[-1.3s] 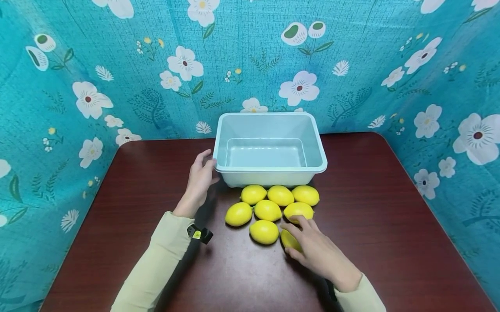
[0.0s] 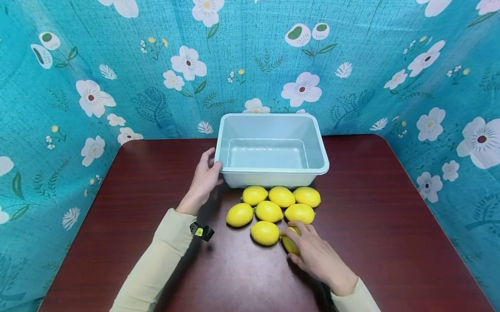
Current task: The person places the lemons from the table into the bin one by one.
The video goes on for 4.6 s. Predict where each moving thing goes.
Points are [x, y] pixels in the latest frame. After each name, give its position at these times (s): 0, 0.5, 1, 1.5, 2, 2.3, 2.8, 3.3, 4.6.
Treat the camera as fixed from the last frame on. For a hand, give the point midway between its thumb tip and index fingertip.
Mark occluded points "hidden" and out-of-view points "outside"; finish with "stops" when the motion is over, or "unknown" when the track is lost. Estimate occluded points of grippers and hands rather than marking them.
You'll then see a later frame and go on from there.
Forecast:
yellow lemon: [294, 242] [295, 242] [295, 241] [295, 241] [295, 241] [296, 241] [298, 241] [298, 237] [302, 219]
right hand: [289, 244] [292, 247] [292, 247] [293, 246] [293, 247] [294, 247] [295, 246] [294, 242] [298, 223]

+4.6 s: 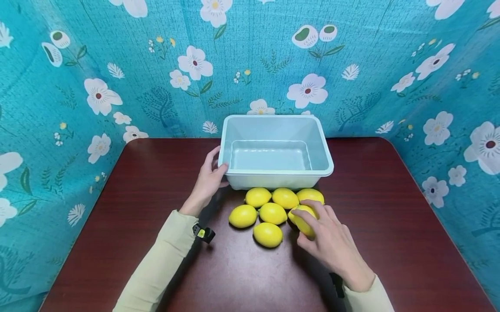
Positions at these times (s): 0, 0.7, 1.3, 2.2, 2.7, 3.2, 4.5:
yellow lemon: [306, 221] [316, 203] [322, 193] [319, 180] [317, 174] [319, 169] [315, 157]
right hand: [302, 225] [314, 208] [318, 198] [315, 183] [313, 177] [315, 170] [313, 160]

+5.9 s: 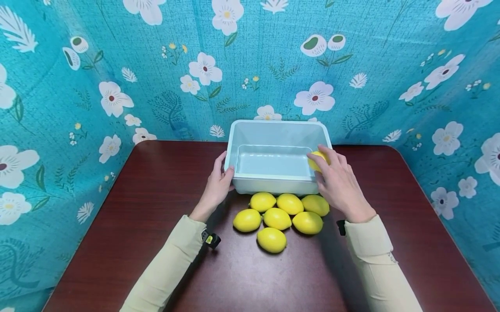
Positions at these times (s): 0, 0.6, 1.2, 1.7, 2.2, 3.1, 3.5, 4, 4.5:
yellow lemon: [320, 162] [262, 165] stops
right hand: [318, 165] [319, 169] [322, 169] [329, 171] [327, 183] [308, 214] [306, 220] [303, 222] [304, 227]

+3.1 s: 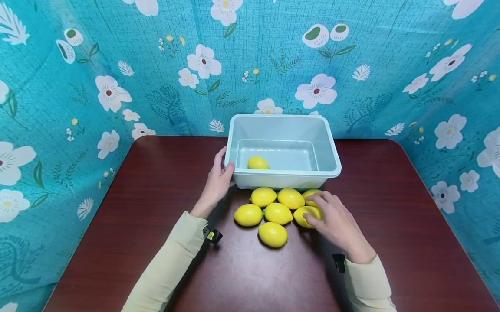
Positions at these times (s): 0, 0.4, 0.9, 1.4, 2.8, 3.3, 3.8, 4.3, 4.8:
right hand: [310, 209] [307, 214] [305, 217] [305, 221] [306, 230] [308, 228] stops

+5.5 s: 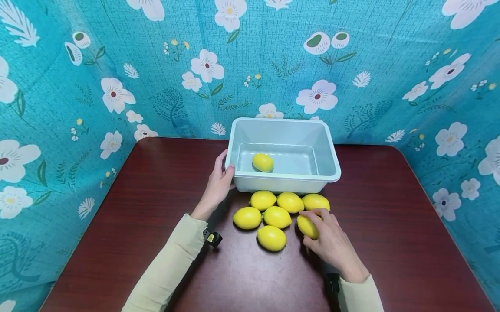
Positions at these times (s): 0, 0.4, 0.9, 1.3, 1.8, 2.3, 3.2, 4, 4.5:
yellow lemon: [309, 227] [311, 225] [313, 223] [314, 221] [315, 218] [317, 214] [323, 205] [327, 196] [330, 190]
right hand: [308, 226] [310, 225] [310, 222] [311, 220] [311, 217] [313, 213] [320, 204] [322, 195] [326, 188]

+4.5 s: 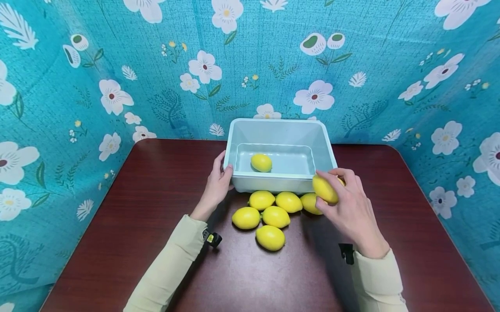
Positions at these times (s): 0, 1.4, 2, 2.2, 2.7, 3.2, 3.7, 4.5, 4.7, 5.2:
yellow lemon: [327, 189] [326, 176] [321, 171] [320, 169] [319, 165] [317, 157] [317, 160] [291, 164] stops
right hand: [324, 187] [325, 173] [323, 169] [323, 168] [322, 164] [322, 162] [321, 163] [323, 163] [325, 164] [335, 163]

